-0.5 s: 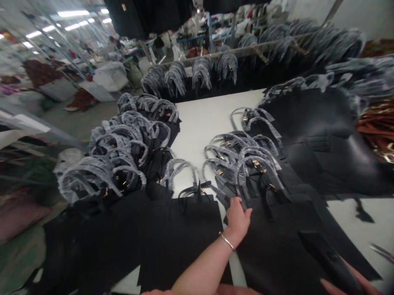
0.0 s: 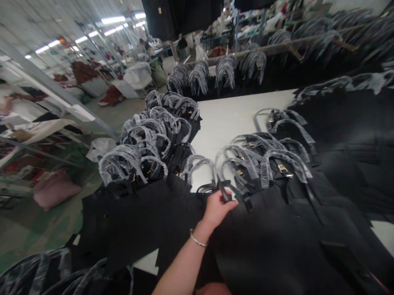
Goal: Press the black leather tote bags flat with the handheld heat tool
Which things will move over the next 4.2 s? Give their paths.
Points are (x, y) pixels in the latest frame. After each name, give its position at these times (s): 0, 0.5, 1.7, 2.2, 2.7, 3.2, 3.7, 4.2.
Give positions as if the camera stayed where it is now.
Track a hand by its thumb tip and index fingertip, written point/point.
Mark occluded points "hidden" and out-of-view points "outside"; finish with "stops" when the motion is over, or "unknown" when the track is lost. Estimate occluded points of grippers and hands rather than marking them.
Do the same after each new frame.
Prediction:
black handheld tool with hose: hidden (325, 265) (270, 226) (286, 238) (282, 238) (283, 238) (280, 236) (272, 230)
black leather tote bag panel: (271, 244) (217, 243) (206, 222) stops
left hand: (237, 204)/(232, 194) (190, 191)/(187, 184) (283, 256)/(287, 250) (262, 213)/(264, 211) (262, 212)/(258, 211) (263, 216)/(261, 215) (264, 238)/(265, 237) (265, 245)/(269, 243)

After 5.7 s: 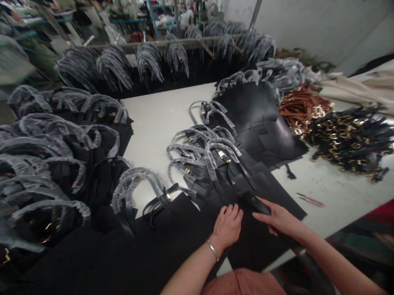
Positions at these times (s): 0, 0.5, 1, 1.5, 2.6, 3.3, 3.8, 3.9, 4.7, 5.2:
black handheld tool with hose: (258, 206) (268, 190) (278, 179) (279, 180) (337, 236) (354, 246) (341, 267) (342, 268) (326, 255) (327, 224)
left hand: (242, 221)/(243, 210) (242, 222)/(244, 211) (242, 222)/(244, 210) (242, 222)/(244, 210) (238, 219)/(244, 210) (240, 212)/(244, 207) (302, 231)/(300, 231) (305, 233)/(301, 233) (284, 229)/(288, 231) (293, 216)/(297, 215)
right hand: (255, 212)/(254, 198) (259, 194)/(259, 184) (269, 180)/(270, 179) (270, 180)/(272, 181) (324, 235)/(324, 234) (341, 245)/(342, 237) (335, 268)/(339, 261) (335, 269)/(340, 262) (323, 259)/(320, 244) (322, 225)/(321, 218)

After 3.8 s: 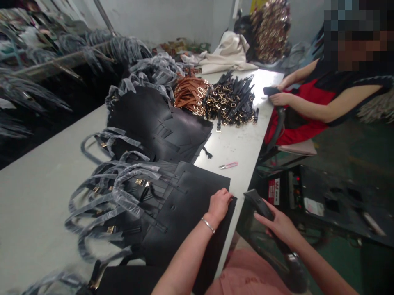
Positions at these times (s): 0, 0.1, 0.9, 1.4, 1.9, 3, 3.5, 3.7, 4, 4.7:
black handheld tool with hose: (261, 206) (262, 207) (249, 208) (240, 183) (252, 186) (242, 185) (247, 179) (243, 189) (234, 185) (217, 210)
black leather tote bag panel: (188, 229) (188, 229) (188, 229) (188, 229) (188, 229) (188, 229) (188, 229) (188, 229) (188, 229) (185, 238)
left hand: (232, 200)/(232, 200) (234, 200)/(233, 200) (220, 211)/(222, 210) (221, 193)/(224, 189) (227, 180)/(229, 180) (221, 197)/(226, 194) (220, 200)/(225, 194) (220, 206)/(225, 197) (187, 199)/(189, 192) (149, 192)/(154, 188)
right hand: (256, 213)/(261, 200) (257, 214)/(261, 200) (246, 216)/(245, 200) (236, 188)/(237, 179) (248, 191)/(252, 181) (240, 194)/(239, 185) (241, 186)/(243, 179) (239, 194)/(240, 186) (230, 193)/(233, 182) (215, 223)/(216, 200)

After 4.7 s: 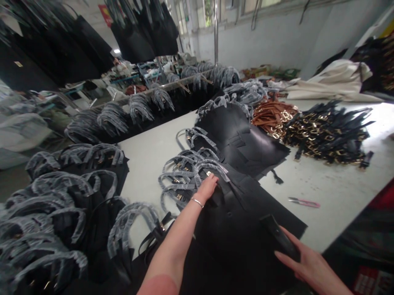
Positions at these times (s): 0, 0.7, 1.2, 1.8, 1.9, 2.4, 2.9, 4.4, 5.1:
black handheld tool with hose: (281, 238) (252, 244) (228, 261) (234, 265) (237, 271) (243, 267) (242, 236) (220, 243) (277, 218)
black leather tote bag panel: (237, 242) (219, 289) outside outside outside outside (246, 277) (233, 276) outside
left hand: (215, 184)/(220, 183) (210, 222)/(211, 217) (214, 256)/(218, 247) (216, 263)/(217, 267) (218, 265)/(219, 263) (227, 256)/(228, 249) (235, 252)/(234, 248) (207, 240)/(207, 238) (210, 218)/(206, 199)
right hand: (277, 249)/(280, 228) (250, 262)/(249, 230) (222, 284)/(224, 253) (224, 289)/(234, 253) outside/(235, 258) (235, 283)/(237, 250) (240, 253)/(239, 228) (223, 257)/(213, 228) (273, 230)/(272, 210)

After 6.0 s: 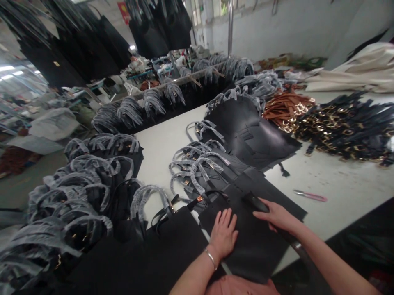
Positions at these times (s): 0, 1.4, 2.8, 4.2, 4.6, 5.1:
black handheld tool with hose: (258, 205) (237, 208) (206, 220) hidden (235, 209) (229, 202)
black leather tote bag panel: (240, 235) (238, 238) (241, 241) (159, 259) (162, 256) (162, 256)
left hand: (239, 232)/(237, 216) (235, 235)/(238, 227) (235, 241)/(242, 237) (136, 229)/(138, 221) (211, 223)/(214, 214) (229, 231)/(228, 216)
right hand: (255, 212)/(254, 200) (236, 216)/(234, 202) (211, 233)/(207, 207) unknown

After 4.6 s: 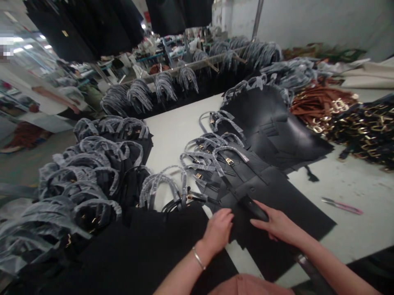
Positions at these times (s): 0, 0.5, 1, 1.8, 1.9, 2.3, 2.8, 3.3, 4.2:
black handheld tool with hose: (255, 211) (248, 202) (259, 198) (276, 217) (277, 218) (277, 217) (272, 217) (273, 218) (258, 206)
left hand: (227, 222)/(231, 213) (245, 232)/(245, 217) (245, 230)/(245, 217) (241, 195)/(239, 198) (240, 194)/(240, 198) (239, 194)/(240, 197) (237, 190)/(239, 193) (239, 195)/(242, 197) (238, 211)/(239, 214)
right hand: (254, 220)/(253, 202) (243, 208)/(242, 197) (253, 203)/(253, 193) (271, 225)/(273, 210) (272, 226)/(274, 210) (272, 226)/(274, 208) (269, 226)/(271, 208) (270, 228)/(272, 209) (256, 214)/(253, 200)

